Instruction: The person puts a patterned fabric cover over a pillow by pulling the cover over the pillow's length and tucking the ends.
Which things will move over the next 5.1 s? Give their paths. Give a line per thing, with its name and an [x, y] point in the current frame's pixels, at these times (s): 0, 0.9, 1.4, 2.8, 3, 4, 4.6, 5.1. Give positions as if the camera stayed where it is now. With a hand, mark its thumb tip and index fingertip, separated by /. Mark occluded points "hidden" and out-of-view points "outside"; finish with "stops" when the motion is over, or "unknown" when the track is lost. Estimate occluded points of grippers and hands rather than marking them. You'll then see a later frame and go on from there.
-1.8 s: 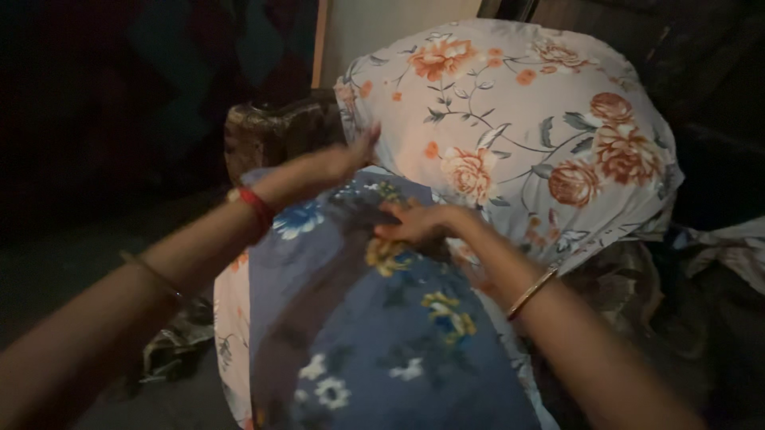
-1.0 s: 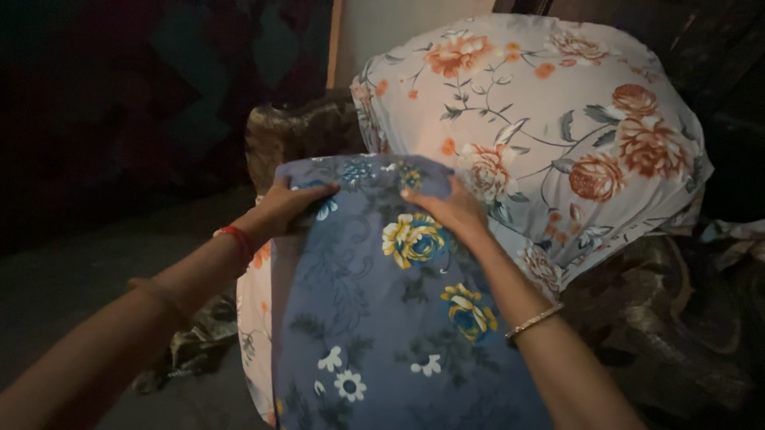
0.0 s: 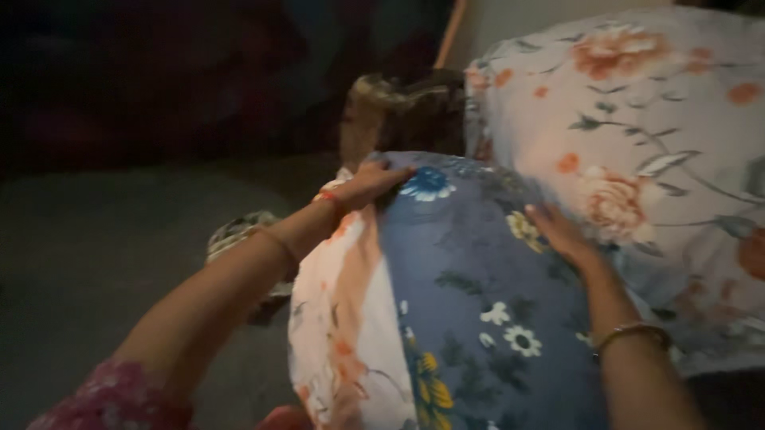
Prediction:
blue floral pillow: [496, 305] [455, 406] stops
olive green patterned pillow cover: [245, 245] [245, 245] [245, 245] [225, 238] [211, 224] [395, 182] [379, 186] [361, 166]
left hand: [413, 170]/[385, 161] [295, 156]/[279, 138] [238, 214]/[226, 193] [238, 210]/[228, 210] [233, 166]/[229, 167] [459, 47]/[468, 40] [361, 80]/[368, 50] [316, 42]/[295, 41]
right hand: [533, 209]/[540, 205] [312, 155]/[299, 107] [271, 219]/[270, 179] [245, 245]/[252, 205] [223, 209]/[262, 175] [535, 23]/[503, 14] [506, 128]/[515, 116] [478, 105]/[517, 80]

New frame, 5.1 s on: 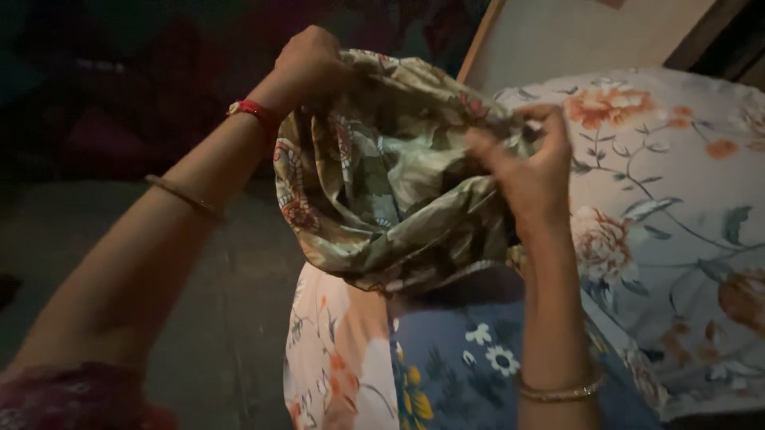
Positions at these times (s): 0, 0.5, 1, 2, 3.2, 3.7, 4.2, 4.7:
olive green patterned pillow cover: [394, 173] [383, 144] [385, 144] hidden [337, 193] [352, 155] [329, 210] [362, 201]
left hand: [351, 76]/[332, 75] [299, 49]/[300, 33] [330, 41]/[327, 37] unknown
right hand: [487, 134]/[519, 116] [492, 165]/[505, 153] [528, 132]/[536, 117] [414, 89]/[460, 67] [366, 136]/[438, 77] [461, 118]/[456, 110] [401, 154]/[401, 159] [517, 89]/[491, 73]

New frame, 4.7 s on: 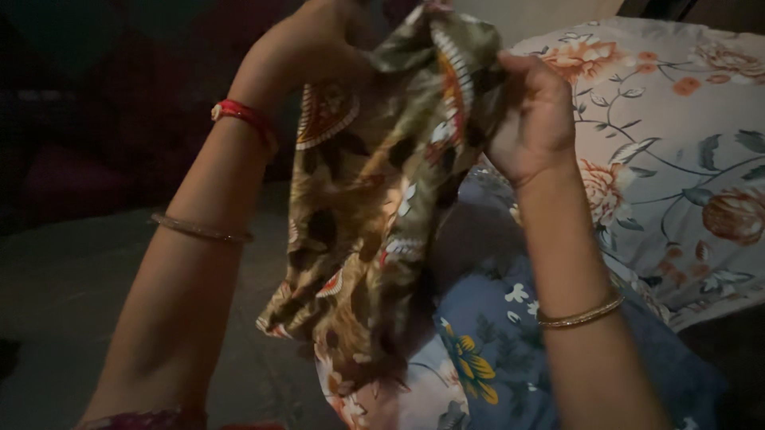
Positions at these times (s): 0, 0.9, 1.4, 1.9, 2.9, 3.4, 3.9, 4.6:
olive green patterned pillow cover: [377, 191] [321, 166] [371, 168] [393, 183] [348, 142] [377, 154] [466, 34] [439, 161]
left hand: [401, 61]/outside [395, 54]/[392, 16] [373, 48]/[377, 20] [312, 65]/[301, 70] outside/[278, 9] [316, 93]/[300, 126] [341, 39]/[352, 6] [353, 113]/[353, 77]
right hand: [512, 55]/[484, 43] [398, 116]/[394, 68] [504, 72]/[492, 72] [574, 46]/[549, 28] [516, 40]/[536, 25] outside [539, 45]/[550, 27] [506, 151]/[520, 129]

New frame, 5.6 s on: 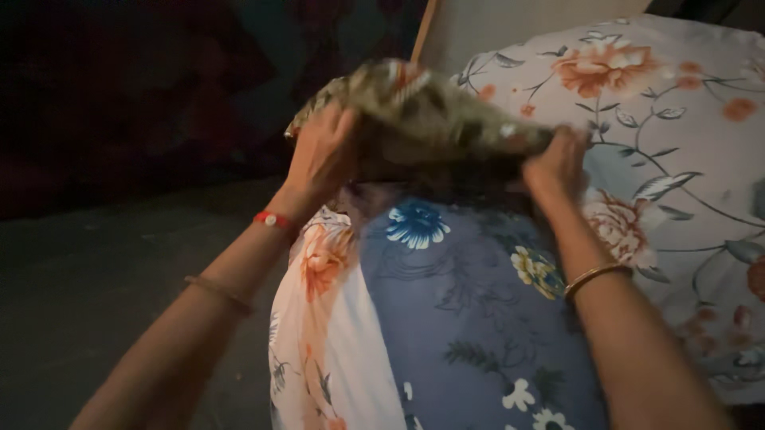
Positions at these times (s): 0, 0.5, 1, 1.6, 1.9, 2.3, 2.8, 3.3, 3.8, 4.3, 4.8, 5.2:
blue floral pillow: [484, 328] [484, 328] [477, 316] [517, 293] [517, 301] [525, 300] [537, 295] [530, 296] [536, 297] [519, 307] [533, 321] [525, 314]
olive green patterned pillow cover: [424, 119] [389, 138] [390, 133] [467, 103] [473, 106] [489, 106] [495, 90] [492, 102] [489, 94] [514, 124] [511, 133] [496, 132]
left hand: [351, 141]/[353, 116] [376, 179]/[347, 162] [367, 154]/[360, 156] [367, 105]/[407, 107] [376, 98]/[413, 95] [380, 106]/[398, 97] [395, 99]/[385, 81] [385, 87]/[394, 103] [372, 96]/[347, 78] [381, 184]/[371, 172] [385, 205]/[364, 159] [367, 203]/[367, 163]
right hand: [541, 155]/[560, 127] [510, 181]/[514, 170] [533, 165]/[532, 173] [621, 104]/[597, 99] [629, 92]/[606, 70] [625, 101]/[607, 96] [623, 106]/[609, 103] [666, 87]/[638, 88] [698, 108]/[667, 118] [660, 129]/[646, 120] [660, 133]/[649, 132] [636, 143]/[620, 138]

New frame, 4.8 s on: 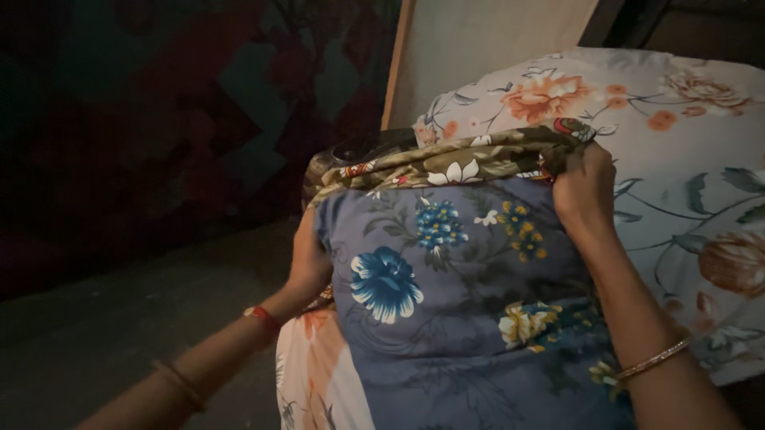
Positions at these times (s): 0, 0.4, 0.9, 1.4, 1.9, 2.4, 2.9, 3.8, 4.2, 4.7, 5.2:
blue floral pillow: [478, 317] [472, 312] [471, 306] [470, 296] [458, 297] [461, 298] [456, 306] [451, 300] [448, 303] stops
olive green patterned pillow cover: [448, 161] [437, 161] [437, 150] [442, 139] [431, 145] [415, 149] [380, 149] [413, 149] [399, 152] [397, 158] [392, 165]
left hand: [350, 232]/[328, 194] [333, 232]/[329, 197] [361, 202]/[318, 163] [384, 211]/[314, 120] [391, 226]/[326, 117] [393, 227]/[328, 108] [399, 225]/[339, 113] [405, 231]/[389, 115] [412, 228]/[405, 121] [405, 229]/[396, 123] [399, 235]/[420, 187]
right hand: [566, 150]/[561, 149] [556, 159]/[546, 155] [563, 142]/[544, 146] [544, 160]/[529, 140] [531, 148]/[518, 131] [535, 158]/[529, 151] [528, 226]/[522, 219] [453, 170]/[457, 180] [415, 150]/[410, 157] [391, 154]/[386, 158] [511, 164]/[503, 159]

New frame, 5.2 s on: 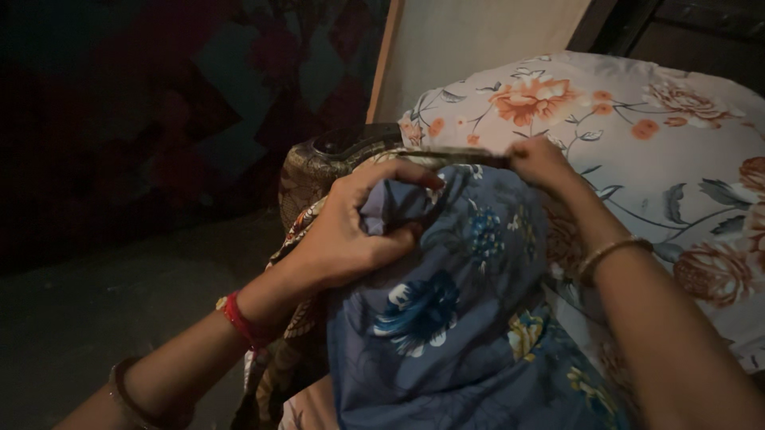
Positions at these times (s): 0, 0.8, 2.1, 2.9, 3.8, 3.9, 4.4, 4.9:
blue floral pillow: [454, 317] [463, 327] [453, 359] [441, 376] [441, 376] [441, 376] [456, 370] [471, 388]
olive green patterned pillow cover: [388, 158] [401, 156] [411, 191] [415, 233] [376, 212] [369, 212] [373, 209] [357, 232]
left hand: [406, 236]/[430, 185] [411, 226]/[428, 188] [334, 254]/[338, 232] [420, 326]/[417, 312] [322, 234]/[314, 228] [327, 233]/[321, 224] [340, 210]/[351, 204] [341, 173]/[345, 162]
right hand: [511, 162]/[503, 157] [522, 195]/[512, 195] [564, 189]/[558, 188] [564, 202]/[561, 192] [435, 241]/[453, 215] [384, 254]/[404, 224] [348, 292]/[381, 233] [406, 257]/[437, 224]

